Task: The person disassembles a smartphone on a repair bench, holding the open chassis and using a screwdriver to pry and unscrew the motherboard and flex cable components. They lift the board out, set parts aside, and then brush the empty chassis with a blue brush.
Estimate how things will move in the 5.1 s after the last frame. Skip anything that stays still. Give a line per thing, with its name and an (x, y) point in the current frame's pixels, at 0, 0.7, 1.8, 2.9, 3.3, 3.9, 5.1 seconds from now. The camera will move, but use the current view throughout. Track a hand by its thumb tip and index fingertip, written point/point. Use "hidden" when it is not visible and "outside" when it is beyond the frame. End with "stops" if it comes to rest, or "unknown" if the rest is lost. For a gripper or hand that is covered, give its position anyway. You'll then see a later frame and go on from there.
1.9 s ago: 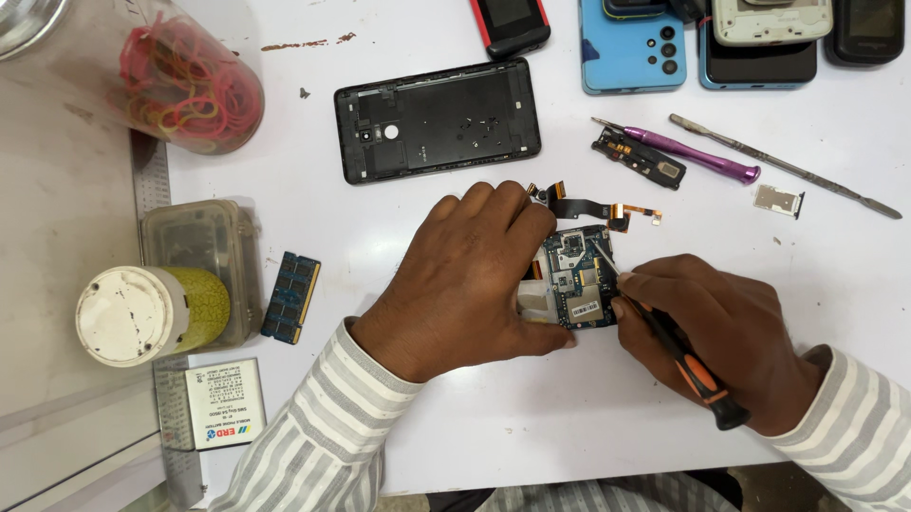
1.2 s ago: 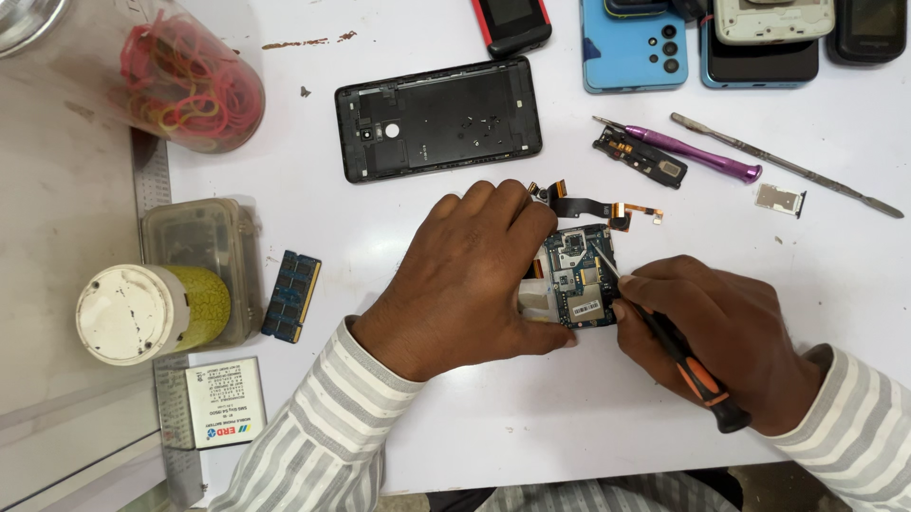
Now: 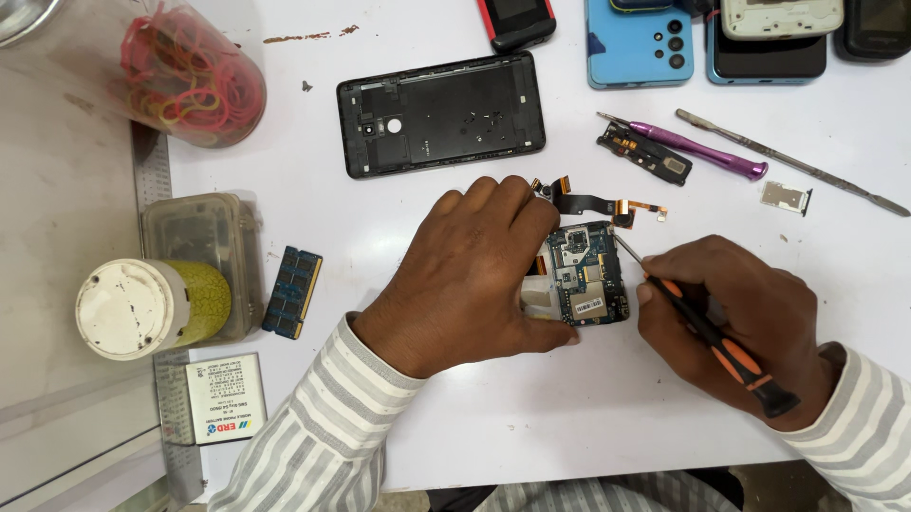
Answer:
open smartphone chassis: (535, 279) (536, 278) (534, 272) (532, 268) (532, 267) (531, 266) (517, 274)
orange and black screwdriver: (706, 327) (749, 356) (767, 274) (719, 275) (719, 257) (766, 253) (777, 201)
left hand: (568, 349)/(545, 236) (567, 345)/(546, 235) (569, 335)/(547, 227) (564, 326)/(545, 222) (564, 325)/(546, 223) (566, 332)/(544, 220) (465, 276)/(486, 262)
right hand: (646, 293)/(660, 265) (679, 316)/(688, 297) (671, 294)/(668, 274) (659, 305)/(636, 286) (654, 298)/(636, 274) (676, 283)/(657, 253) (698, 215)/(704, 199)

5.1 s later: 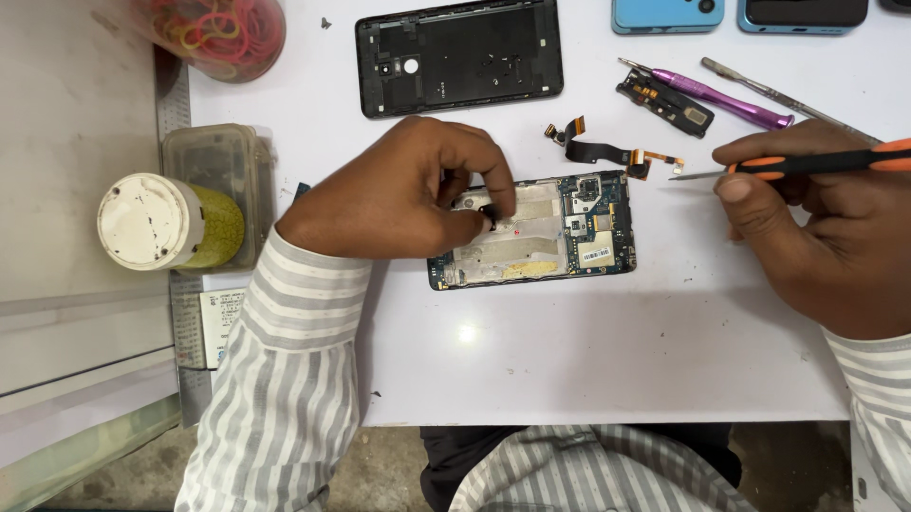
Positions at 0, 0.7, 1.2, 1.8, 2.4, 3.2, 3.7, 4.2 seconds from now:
open smartphone chassis: (531, 230) (531, 230) (532, 231) (547, 230) stops
left hand: (477, 231)/(500, 217) (481, 231)/(508, 185) (518, 223)/(528, 186) (559, 215)/(566, 211) (563, 198)/(556, 222) (561, 210)/(560, 216) (540, 185)/(579, 196) (549, 213)/(558, 186)

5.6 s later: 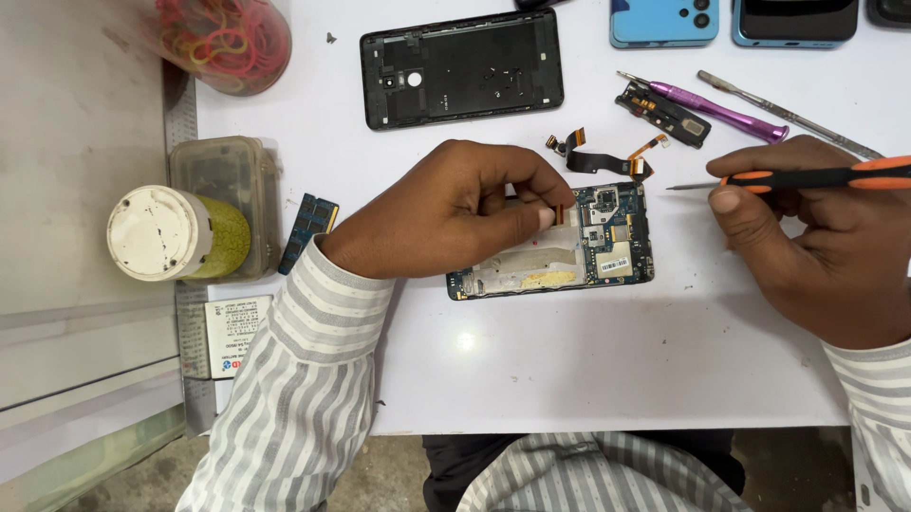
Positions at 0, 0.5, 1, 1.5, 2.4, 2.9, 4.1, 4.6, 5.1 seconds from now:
open smartphone chassis: (549, 240) (549, 241) (549, 241) (550, 240) (550, 242) (553, 239) (603, 124) (607, 147) (613, 154)
orange and black screwdriver: (809, 178) (808, 178) (809, 178) (809, 178) (806, 178) (806, 173) (711, 147) (701, 146) hidden
left hand: (545, 218)/(563, 213) (565, 207)/(536, 236) (553, 201)/(546, 213) (537, 188)/(530, 165) (535, 304)/(518, 207) (515, 274)/(546, 164) (541, 168)/(581, 103) (555, 179)/(598, 105) (545, 192)/(599, 112)
right hand: (715, 186)/(725, 174) (713, 186)/(723, 174) (712, 187)/(722, 175) (716, 187)/(728, 174) (711, 190)/(719, 171) (711, 183)/(716, 168) (696, 181)/(714, 151) (689, 180)/(721, 139) (691, 122)/(655, 119)

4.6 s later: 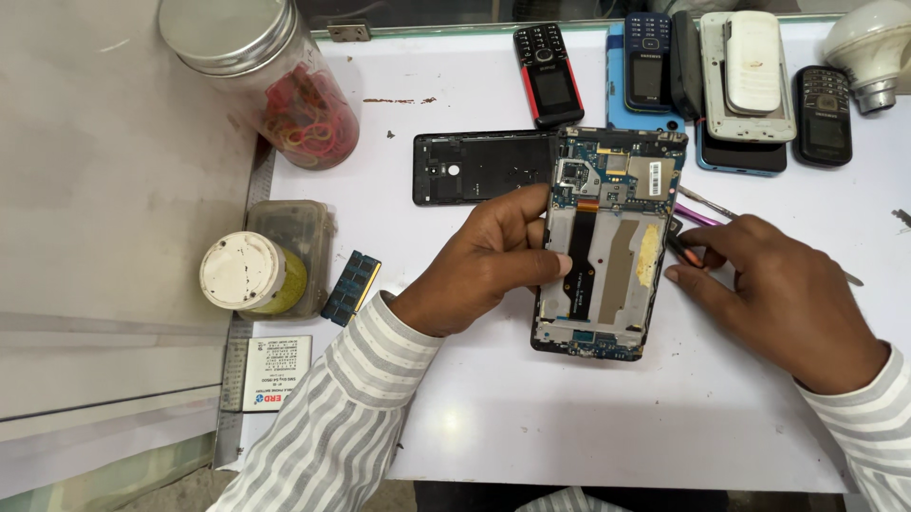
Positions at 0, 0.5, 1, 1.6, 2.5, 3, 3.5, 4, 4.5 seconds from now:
open smartphone chassis: (606, 243) (610, 249) (602, 262) (595, 259) (655, 323) (736, 438) outside outside outside
orange and black screwdriver: (680, 249) hidden hidden hidden hidden (648, 250) stops
left hand: (563, 265)/(598, 210) (555, 275)/(599, 216) (572, 263)/(596, 218) (563, 250)/(586, 201) (628, 300)/(647, 254) (654, 381)/(701, 396) (694, 460)/outside (862, 492)/outside outside
right hand: (672, 276)/(697, 245) (671, 230)/(642, 225) (648, 227)/(626, 246) (675, 217)/(634, 253) (732, 280)/(688, 319) (837, 410)/(772, 422) outside outside outside

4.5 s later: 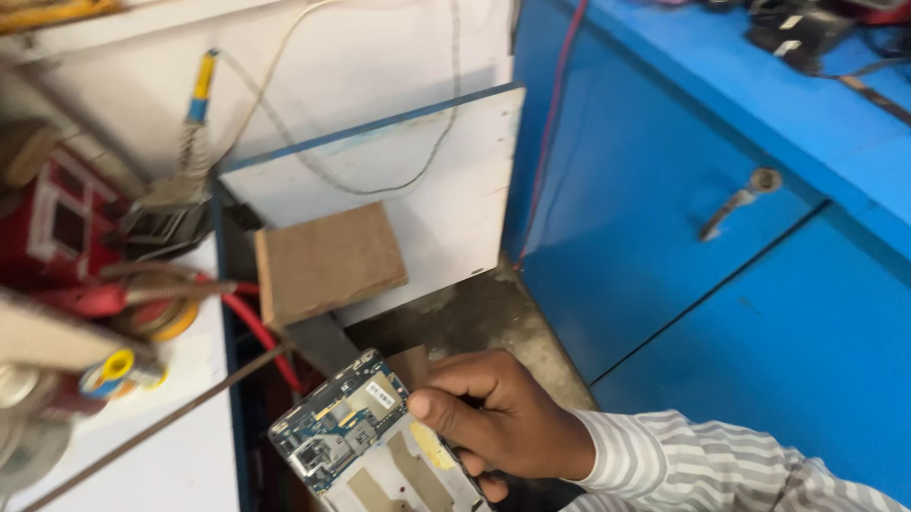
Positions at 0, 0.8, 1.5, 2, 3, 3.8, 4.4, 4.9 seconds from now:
open smartphone chassis: (391, 469) (549, 415) (524, 416) (528, 419) outside outside outside outside
blue toothbrush: hidden outside hidden hidden (466, 273) outside outside outside
left hand: (330, 460)/(405, 369) (468, 423)/(581, 388) (444, 439)/(554, 380) (457, 433)/(569, 380) outside/(429, 475) outside outside outside
right hand: (417, 397)/(444, 448) (676, 288)/(662, 275) (897, 144)/outside (602, 468)/(596, 391) outside/(488, 461) (297, 429)/(276, 454) outside outside

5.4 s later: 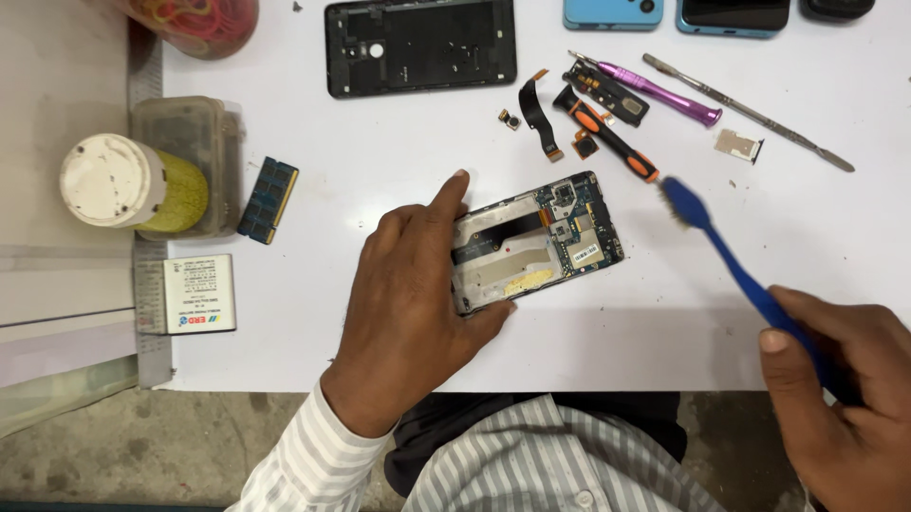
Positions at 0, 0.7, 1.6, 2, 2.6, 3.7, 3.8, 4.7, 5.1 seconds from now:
blue toothbrush: (747, 283) (667, 299) (674, 300) (698, 308) (734, 254) (702, 264) (731, 255) (692, 269) (678, 296)
left hand: (503, 312)/(458, 176) (527, 306)/(471, 182) (531, 303)/(465, 183) (535, 311)/(459, 185) (478, 312)/(407, 203) (478, 312)/(404, 202) (480, 312)/(406, 203) (494, 315)/(412, 202) (540, 302)/(470, 199)
right hand: (766, 336)/(790, 307) (699, 350)/(700, 317) (711, 354)/(714, 325) (741, 358)/(740, 327) (734, 269)/(762, 260) (716, 285)/(740, 278) (742, 265)/(763, 267) (707, 303)/(719, 283) (717, 356)/(707, 318)

